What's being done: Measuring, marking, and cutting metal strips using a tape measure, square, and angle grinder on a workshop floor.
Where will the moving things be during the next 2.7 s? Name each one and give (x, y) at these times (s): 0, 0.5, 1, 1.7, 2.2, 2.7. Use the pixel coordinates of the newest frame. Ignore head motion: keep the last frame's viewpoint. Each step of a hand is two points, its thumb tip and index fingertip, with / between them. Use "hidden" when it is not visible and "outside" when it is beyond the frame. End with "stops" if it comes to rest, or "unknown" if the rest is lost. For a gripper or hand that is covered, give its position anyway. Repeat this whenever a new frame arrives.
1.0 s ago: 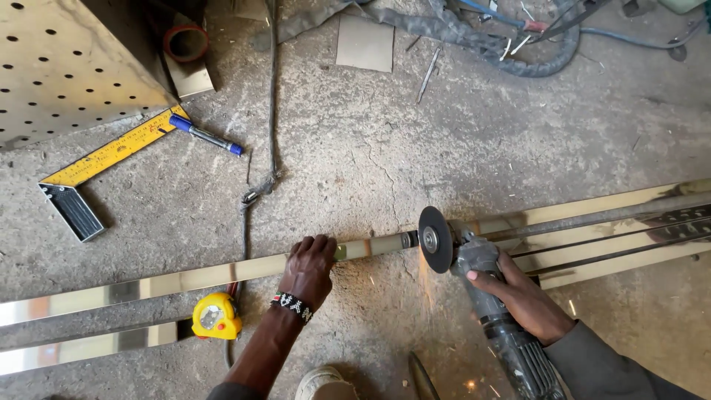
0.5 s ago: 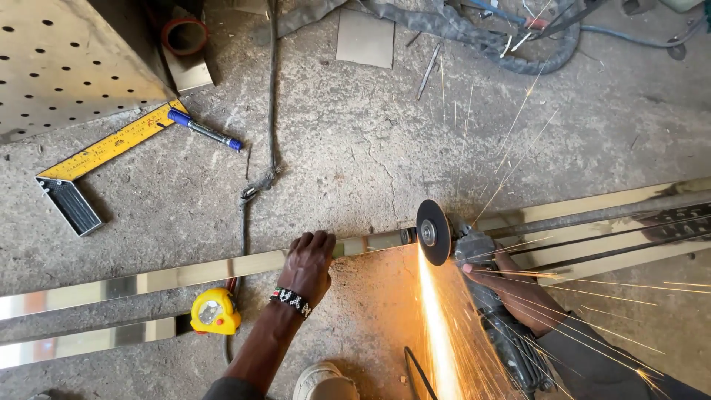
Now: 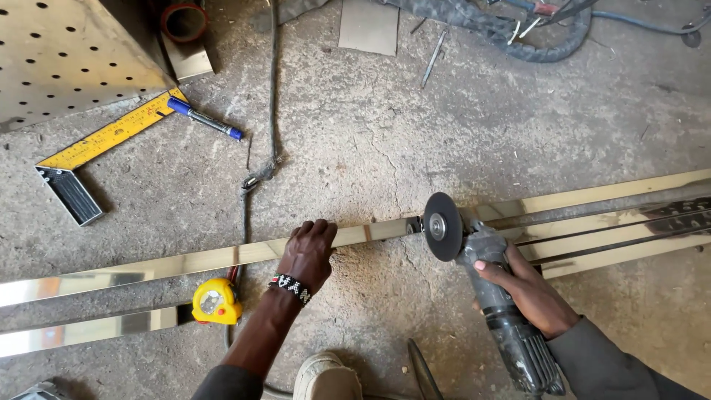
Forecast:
gray angle grinder: (495, 291) (489, 289) (500, 297) (447, 249) (428, 265) (395, 301)
long shiny metal tube: (211, 259) (208, 259) (211, 250) (238, 241) stops
left hand: (326, 252)/(333, 237) (333, 251)/(331, 242) (330, 235)/(330, 233) (449, 372)/(426, 287) (430, 365)/(403, 295) (425, 377)/(407, 330)
right hand: (485, 267)/(489, 228) (449, 258)/(486, 233) (499, 270)/(477, 260) (456, 233)/(449, 215) (439, 241)/(413, 239) (402, 298)/(381, 261)

